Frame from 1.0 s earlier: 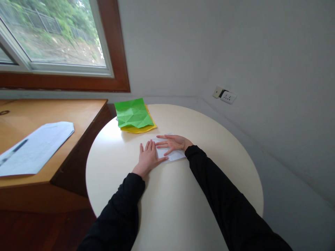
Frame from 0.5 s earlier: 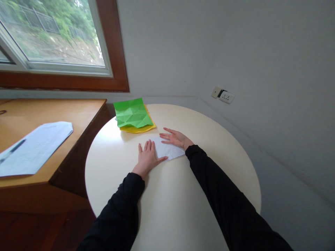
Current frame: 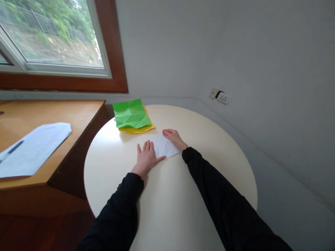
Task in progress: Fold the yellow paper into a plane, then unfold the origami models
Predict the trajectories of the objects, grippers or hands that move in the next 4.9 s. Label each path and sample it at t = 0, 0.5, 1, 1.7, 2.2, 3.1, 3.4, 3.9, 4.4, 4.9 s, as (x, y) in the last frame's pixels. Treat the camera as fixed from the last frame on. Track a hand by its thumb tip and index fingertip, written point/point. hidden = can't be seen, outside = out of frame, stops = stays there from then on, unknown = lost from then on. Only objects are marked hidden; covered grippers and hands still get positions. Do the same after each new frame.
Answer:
right hand: (164, 132)/(162, 132) (156, 142)/(154, 136) (153, 146)/(153, 135) (156, 139)/(154, 132) (161, 134)/(161, 128) (165, 131)/(165, 126) stops

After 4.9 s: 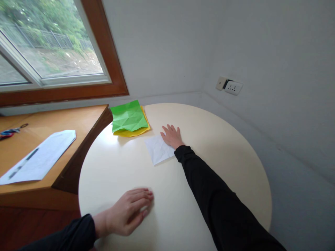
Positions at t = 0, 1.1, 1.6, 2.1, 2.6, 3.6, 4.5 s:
small white origami paper: (161, 149) (161, 149) (161, 149) (161, 149) (161, 149) (152, 116) (131, 122)
left hand: (144, 212)/(157, 206) (167, 140)/(161, 134) (163, 142)/(154, 136) (156, 145)/(149, 138) (152, 146)/(146, 138) (138, 140)/(141, 146) (135, 137)/(138, 147)
right hand: (162, 132)/(163, 127) (163, 133)/(163, 127) (162, 133)/(163, 127) (163, 132)/(164, 127) (174, 131)/(172, 129) (160, 108)/(165, 109) (162, 119)/(163, 117)

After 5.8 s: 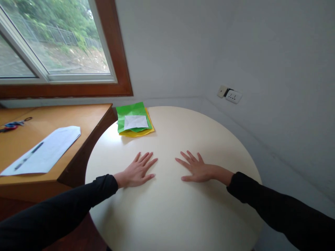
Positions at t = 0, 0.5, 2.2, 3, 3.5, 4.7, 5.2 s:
small white origami paper: (136, 122) (136, 122) (136, 122) (136, 120) hidden (167, 149) (168, 148)
left hand: (155, 175)/(157, 159) (154, 190)/(157, 160) (132, 65)/(130, 72) (139, 126)/(139, 123) unknown
right hand: (180, 180)/(176, 159) (190, 195)/(177, 160) unknown

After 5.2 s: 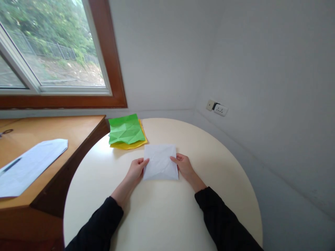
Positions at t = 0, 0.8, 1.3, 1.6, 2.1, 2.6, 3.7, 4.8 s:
left hand: (151, 160)/(149, 163) (149, 157)/(145, 163) (151, 159)/(150, 156) (154, 164)/(152, 159) (154, 162)/(151, 159) (153, 161)/(150, 159) (154, 162)/(154, 162) (153, 163)/(154, 164)
right hand: (170, 158)/(170, 157) (169, 158)/(168, 155) (167, 161)/(167, 157) (167, 162)/(167, 157) (166, 162)/(166, 159) (166, 163)/(166, 157) (162, 164)/(163, 160) (161, 164)/(164, 157)

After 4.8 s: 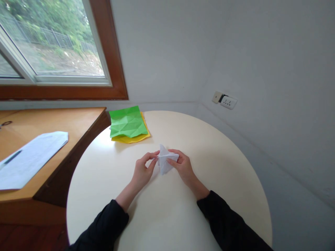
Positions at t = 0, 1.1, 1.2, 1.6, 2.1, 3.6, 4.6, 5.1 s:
small white origami paper: (165, 159) (164, 157) (164, 157) (165, 161) (162, 164) (161, 163) (162, 163) (163, 168)
right hand: (166, 160)/(168, 152) (168, 157)/(171, 149) (168, 157)/(171, 150) (168, 158)/(168, 154) (166, 160)/(167, 151) (165, 162)/(167, 155) (163, 162)/(164, 162) (165, 161)/(165, 160)

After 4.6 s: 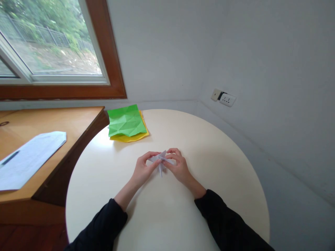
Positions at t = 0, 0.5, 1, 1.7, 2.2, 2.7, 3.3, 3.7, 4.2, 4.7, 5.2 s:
small white origami paper: (161, 161) (162, 166) (163, 166) (168, 160) (165, 158) (158, 153) (159, 153) (160, 152) (161, 152) (164, 155) (164, 157)
right hand: (162, 161)/(163, 160) (164, 159)/(164, 159) (164, 159)/(165, 158) (170, 152)/(171, 152) (171, 152)/(166, 155) (160, 169)/(157, 151) (160, 167)/(158, 153) (163, 166)/(159, 152) (164, 160)/(162, 153) (168, 154)/(165, 154) (168, 156)/(168, 158)

